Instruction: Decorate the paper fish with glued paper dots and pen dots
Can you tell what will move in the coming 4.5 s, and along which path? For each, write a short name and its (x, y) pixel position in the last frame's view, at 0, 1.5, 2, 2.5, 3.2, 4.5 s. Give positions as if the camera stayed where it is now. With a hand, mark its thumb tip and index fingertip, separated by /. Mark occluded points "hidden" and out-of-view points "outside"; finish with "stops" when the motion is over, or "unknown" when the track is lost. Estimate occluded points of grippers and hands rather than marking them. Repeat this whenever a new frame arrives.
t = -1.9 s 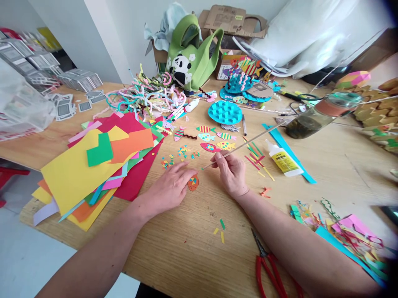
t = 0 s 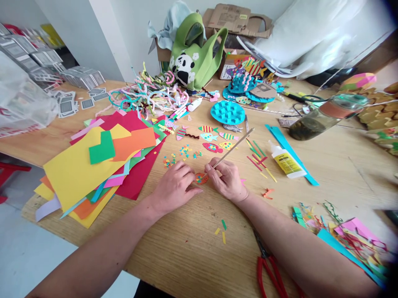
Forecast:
thin wooden stick: (228, 152) (223, 159) (223, 160) (222, 160) (222, 159) (222, 150)

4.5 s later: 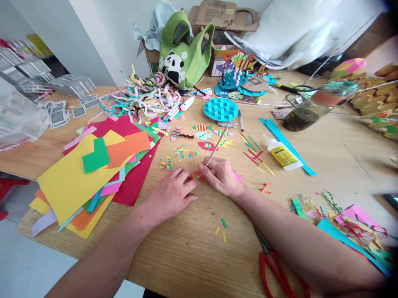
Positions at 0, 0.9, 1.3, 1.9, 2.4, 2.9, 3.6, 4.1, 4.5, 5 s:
thin wooden stick: (215, 148) (218, 147) (213, 147) (227, 166) (217, 152) (213, 152) (219, 151) stops
left hand: (196, 196)/(198, 185) (197, 196)/(201, 182) (197, 196)/(200, 182) (198, 195)/(199, 183) (193, 189)/(192, 190) stops
right hand: (199, 166)/(206, 177) (202, 163)/(206, 175) (200, 166)/(204, 175) (204, 162)/(199, 165) (199, 169)/(203, 180) stops

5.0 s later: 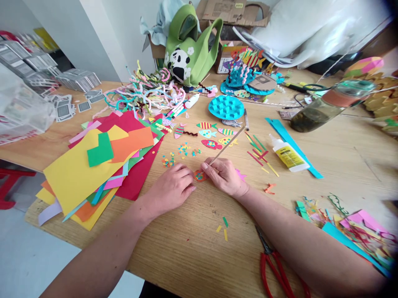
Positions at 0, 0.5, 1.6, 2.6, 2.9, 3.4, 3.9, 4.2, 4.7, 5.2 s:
thin wooden stick: (224, 149) (224, 149) (225, 171) (225, 145) stops
left hand: (195, 185)/(195, 186) (195, 185)/(195, 186) (195, 184)/(194, 184) (204, 203)/(207, 185) stops
right hand: (202, 166)/(207, 177) (201, 167)/(207, 178) (204, 164)/(200, 166) (207, 159)/(205, 170) (207, 160)/(205, 171) (207, 160)/(206, 172) (207, 160)/(210, 172) (207, 160)/(209, 172) stops

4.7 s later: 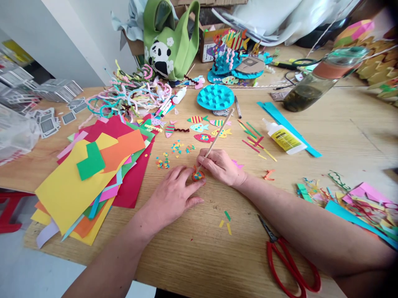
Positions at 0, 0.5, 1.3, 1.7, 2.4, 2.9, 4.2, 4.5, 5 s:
thin wooden stick: (216, 137) (217, 139) (216, 138) (216, 139) (215, 139) (214, 139) (215, 140) (218, 138) (233, 128)
right hand: (199, 158)/(200, 169) (201, 156)/(201, 168) (201, 155)/(202, 166) (200, 156)/(202, 168) (200, 156)/(203, 169) (199, 157)/(202, 170) (200, 157)/(202, 169) (202, 155)/(203, 167) (210, 142)/(207, 157)

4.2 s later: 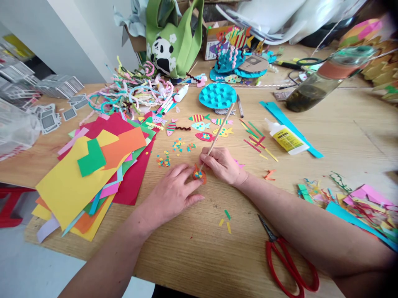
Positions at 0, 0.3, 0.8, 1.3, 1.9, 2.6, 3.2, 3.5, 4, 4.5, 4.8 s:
thin wooden stick: (216, 138) (219, 136) (235, 127) (205, 116) (193, 150) (210, 129) (250, 129) (274, 138) (262, 159) (250, 164) (249, 164)
orange paper fish with colored dots: (200, 175) (200, 175) (198, 177) (196, 177) (196, 177) (195, 160) (216, 158) (231, 164) (238, 194) (233, 193) (232, 190)
left hand: (203, 197)/(202, 182) (203, 198)/(202, 183) (201, 197)/(202, 184) (198, 195)/(201, 186) (197, 196)/(200, 187) (189, 171)/(185, 171) (221, 174)/(217, 169) (236, 178)/(230, 175) (239, 199)/(233, 200) (240, 194)/(231, 194) (238, 192)/(230, 194)
right hand: (201, 156)/(203, 168) (203, 153)/(204, 166) (212, 141)/(208, 156) (201, 134)/(198, 145) (204, 171)/(204, 174) (206, 160)/(215, 169) (224, 159)/(225, 166) (247, 164)/(247, 171) (246, 191)/(250, 195) (236, 199)/(238, 197) (236, 196)/(240, 198)

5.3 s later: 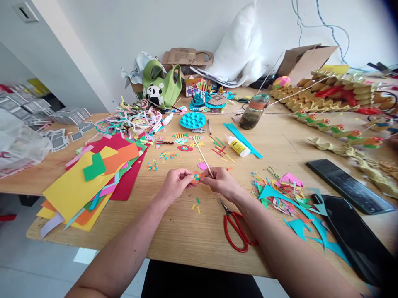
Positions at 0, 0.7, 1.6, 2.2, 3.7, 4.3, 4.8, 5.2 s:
left hand: (198, 177)/(196, 180) (199, 178)/(197, 181) (203, 182)/(197, 184) (199, 180)/(196, 183) (199, 183)/(197, 185) (200, 185)/(197, 187) (198, 180)/(194, 184) (198, 179)/(194, 182)
right hand: (198, 179)/(201, 183) (197, 179)/(201, 183) (197, 181)/(202, 185) (196, 181)/(200, 185) (194, 180)/(199, 184) (194, 181)/(199, 184) (200, 171)/(206, 179) (197, 175)/(204, 181)

